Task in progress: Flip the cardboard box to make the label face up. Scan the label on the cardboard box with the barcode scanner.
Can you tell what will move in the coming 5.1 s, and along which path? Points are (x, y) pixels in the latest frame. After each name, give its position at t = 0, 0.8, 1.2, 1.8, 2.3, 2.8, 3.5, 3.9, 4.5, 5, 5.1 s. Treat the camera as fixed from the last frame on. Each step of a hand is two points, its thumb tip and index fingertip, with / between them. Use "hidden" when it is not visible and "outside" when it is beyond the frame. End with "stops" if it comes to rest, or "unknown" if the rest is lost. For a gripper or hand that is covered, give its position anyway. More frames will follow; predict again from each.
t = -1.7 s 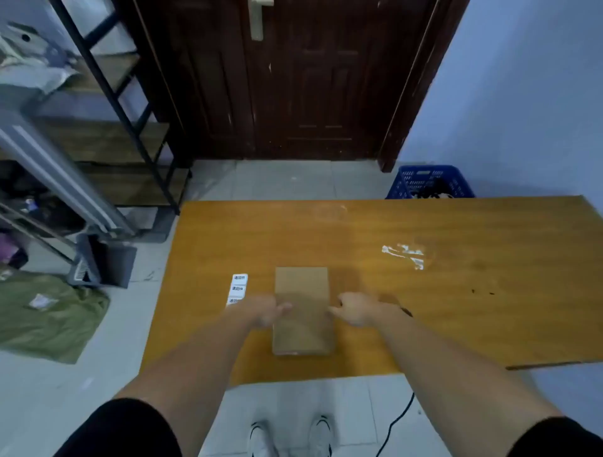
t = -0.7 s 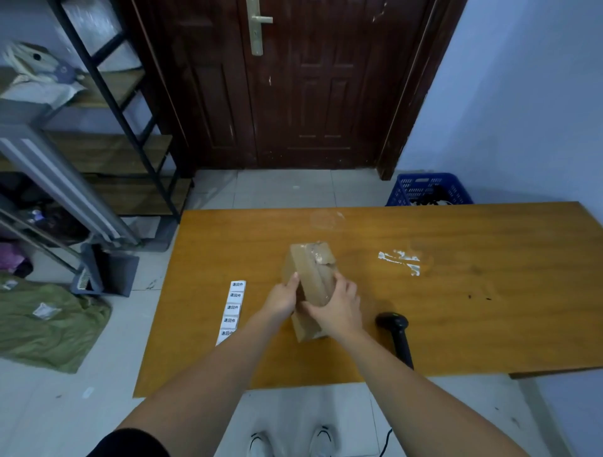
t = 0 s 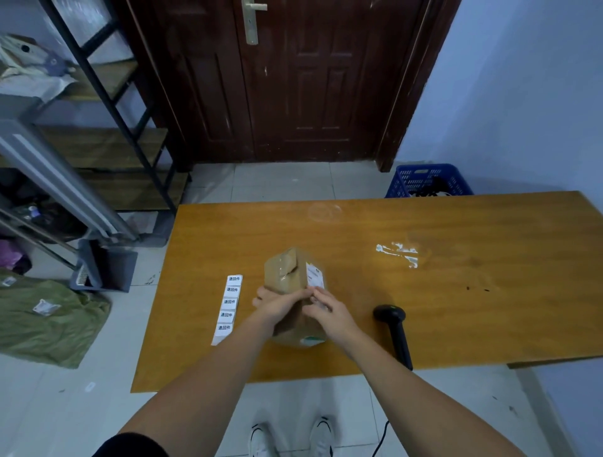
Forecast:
brown cardboard box: (294, 296) (304, 303) (308, 309) (309, 308) (308, 308) (310, 311) (311, 310) (312, 309) (315, 304) (313, 296) (313, 296)
black barcode scanner: (394, 328) (394, 328) (394, 328) (395, 328) (386, 307) (336, 301) (343, 301) (339, 299) (336, 288) (374, 298) (383, 304)
left hand: (315, 289)/(268, 291) (286, 309)/(295, 317) (287, 310)/(292, 319) (301, 314)/(289, 334) (301, 317)/(289, 335) (309, 318)/(297, 341) (307, 319)/(297, 343) (309, 317)/(298, 341) (312, 310)/(302, 333) (308, 304)/(295, 326) (308, 303)/(296, 326)
right hand: (302, 306)/(307, 286) (320, 314)/(323, 305) (323, 319)/(325, 315) (382, 329)/(395, 331) (374, 309)/(376, 311) (327, 306)/(333, 316) (334, 303)/(338, 321) (331, 304)/(337, 318) (328, 295)/(334, 305) (365, 298)/(367, 302) (374, 303)/(377, 308)

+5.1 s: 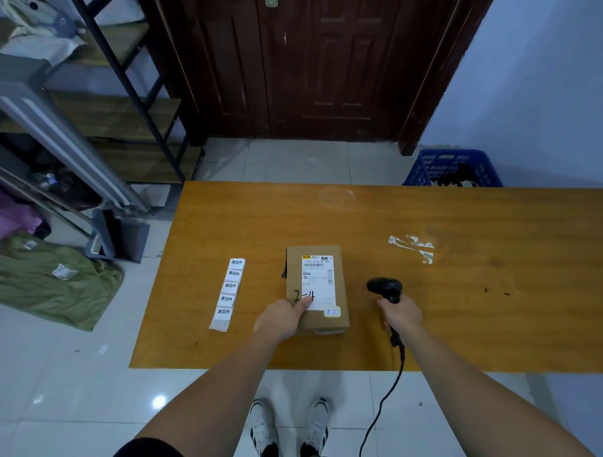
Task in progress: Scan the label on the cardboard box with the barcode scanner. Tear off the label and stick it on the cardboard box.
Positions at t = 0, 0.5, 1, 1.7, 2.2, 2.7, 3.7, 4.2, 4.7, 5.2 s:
small white printed sticker: (223, 311) (223, 311) (223, 311) (223, 311) (223, 311) (223, 304) (312, 269) (326, 248) stops
left hand: (309, 296)/(295, 317) (309, 297)/(294, 318) (286, 291)/(267, 291) (220, 318)/(217, 303) (216, 327)/(219, 296) (219, 328)/(221, 297) (305, 262)/(304, 272) (326, 247)/(322, 254) (324, 246)/(317, 255) (322, 243)/(314, 252)
right hand: (380, 300)/(383, 305) (378, 310)/(385, 316) (334, 272)/(351, 250) (236, 315)/(248, 301) (224, 312)/(227, 303) (224, 305)/(227, 305) (319, 277)/(316, 274) (333, 248)/(333, 252) (333, 248)/(333, 250) (334, 244)/(337, 241)

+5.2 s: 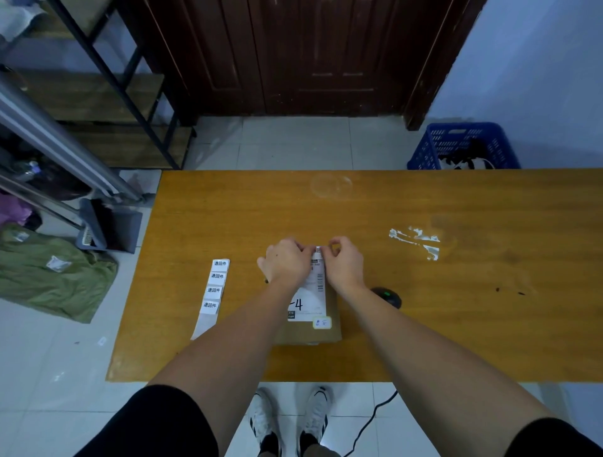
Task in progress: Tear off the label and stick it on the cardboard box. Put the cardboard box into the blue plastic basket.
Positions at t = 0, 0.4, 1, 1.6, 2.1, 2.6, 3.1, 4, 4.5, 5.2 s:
brown cardboard box: (307, 296) (307, 296) (307, 296) (302, 295) (224, 218) outside hidden hidden outside outside
small white printed sticker: (318, 251) (318, 252) (319, 253) (315, 248) (231, 136) outside hidden hidden outside outside
left hand: (312, 242)/(304, 253) (312, 249)/(303, 256) (291, 255)/(293, 252) (292, 288)/(288, 297) (189, 222)/(191, 202) outside unknown
right hand: (325, 244)/(330, 240) (326, 241)/(329, 243) (335, 251)/(339, 242) (314, 298)/(320, 293) (245, 221)/(244, 229) outside unknown

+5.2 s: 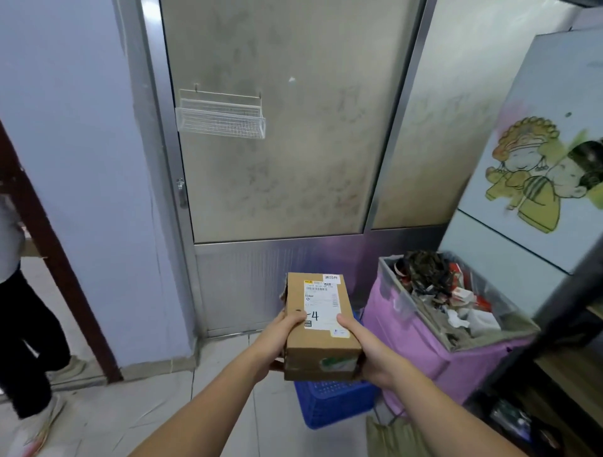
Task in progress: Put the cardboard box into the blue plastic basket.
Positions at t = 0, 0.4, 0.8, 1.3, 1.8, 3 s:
brown cardboard box: (319, 324) (322, 285) (340, 259) (329, 252) (329, 273) (325, 355)
small white printed sticker: (332, 278) (334, 251) (348, 234) (336, 231) (335, 255) (327, 341)
left hand: (305, 311)/(303, 315) (312, 271)/(311, 278) (332, 249)/(329, 255) (322, 244)/(316, 255) (323, 265)/(318, 276) (318, 357)/(319, 361)
right hand: (332, 320)/(326, 332) (332, 279)/(327, 293) (349, 255)/(343, 268) (336, 248)/(335, 259) (336, 273)/(339, 282) (335, 361)/(334, 363)

